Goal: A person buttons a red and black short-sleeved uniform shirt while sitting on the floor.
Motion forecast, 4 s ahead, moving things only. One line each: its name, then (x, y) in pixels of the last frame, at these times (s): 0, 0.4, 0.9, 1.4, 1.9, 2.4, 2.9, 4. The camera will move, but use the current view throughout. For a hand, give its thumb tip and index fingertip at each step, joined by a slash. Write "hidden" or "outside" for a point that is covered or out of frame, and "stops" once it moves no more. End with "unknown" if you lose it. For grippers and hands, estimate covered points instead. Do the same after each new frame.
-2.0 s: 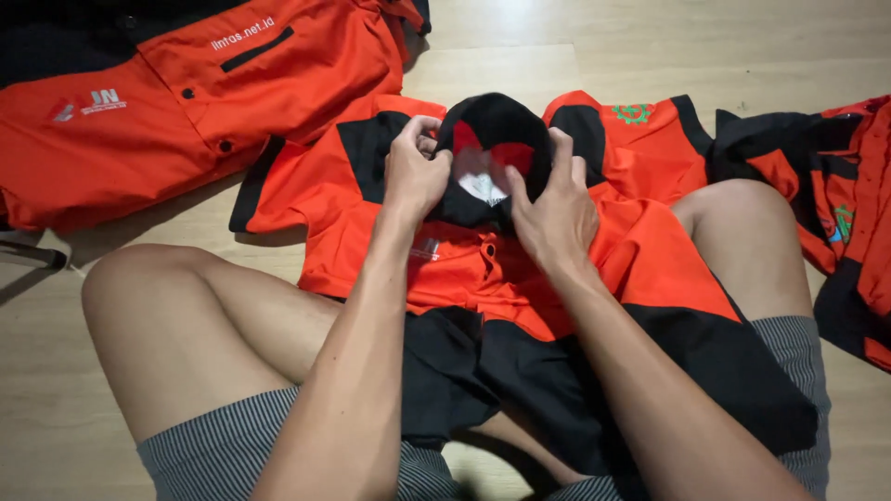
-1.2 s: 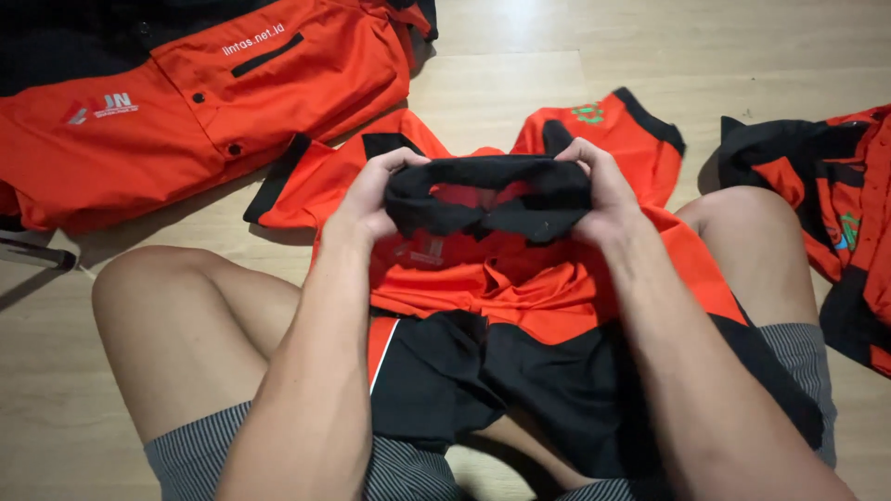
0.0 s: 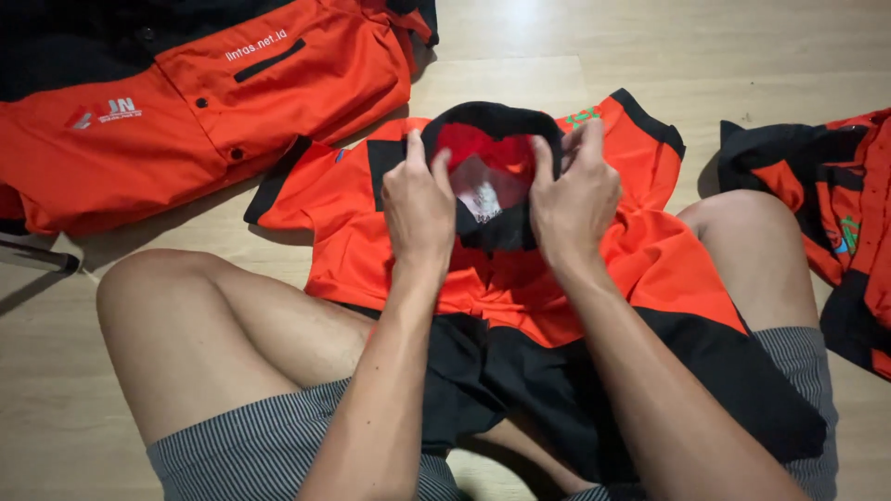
red and black short-sleeved uniform shirt: (490, 278) (492, 274) (492, 278) (487, 271) (490, 264) (492, 268) (490, 266) (496, 252)
left hand: (439, 162)/(412, 132) (408, 174)/(387, 144) (454, 132)/(451, 128) (414, 229)/(388, 176) (449, 153)/(418, 150) (463, 125)/(477, 118) (412, 129)/(389, 112) (371, 193)/(349, 196)
right hand: (540, 152)/(566, 149) (574, 177)/(581, 173) (527, 181)/(540, 185) (514, 225)/(547, 173) (508, 174)/(509, 159) (500, 182)/(514, 162) (511, 166)/(569, 122) (618, 193)/(655, 202)

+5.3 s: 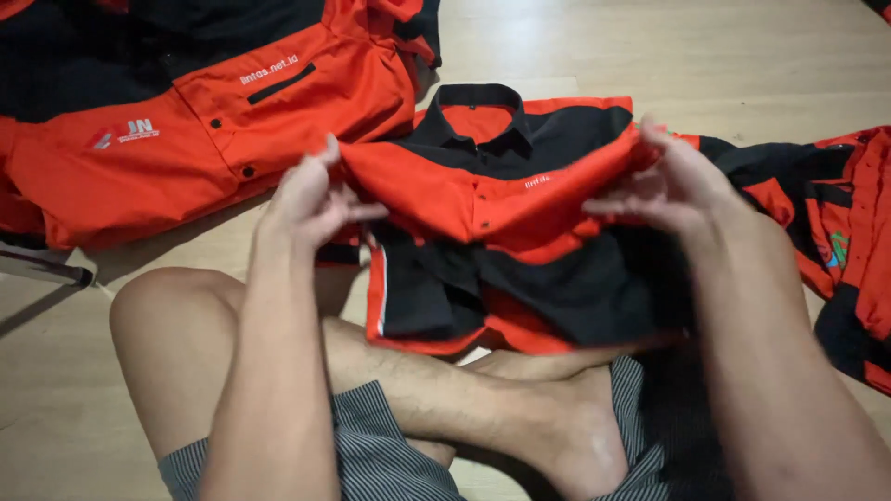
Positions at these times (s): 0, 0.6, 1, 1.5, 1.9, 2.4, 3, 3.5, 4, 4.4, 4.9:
red and black short-sleeved uniform shirt: (490, 223) (488, 196) (489, 194) (483, 228) (487, 234) (487, 232) (478, 232) (469, 208) (464, 214) stops
left hand: (331, 131)/(356, 142) (330, 227)/(304, 253) (338, 239)/(312, 247) (309, 215)/(261, 214) (353, 216)/(338, 224) (294, 173)/(278, 178) (409, 177)/(424, 138) (449, 137)/(446, 124) (334, 216)/(303, 218) (327, 210)/(294, 239) (354, 198)/(331, 249)
right hand: (647, 116)/(613, 149) (635, 224)/(656, 228) (621, 219)/(645, 201) (620, 201)/(682, 169) (614, 206)/(648, 191) (666, 148)/(695, 131) (551, 171)/(562, 175) (487, 144)/(501, 106) (571, 191)/(626, 179) (580, 195)/(625, 204) (597, 197)/(616, 210)

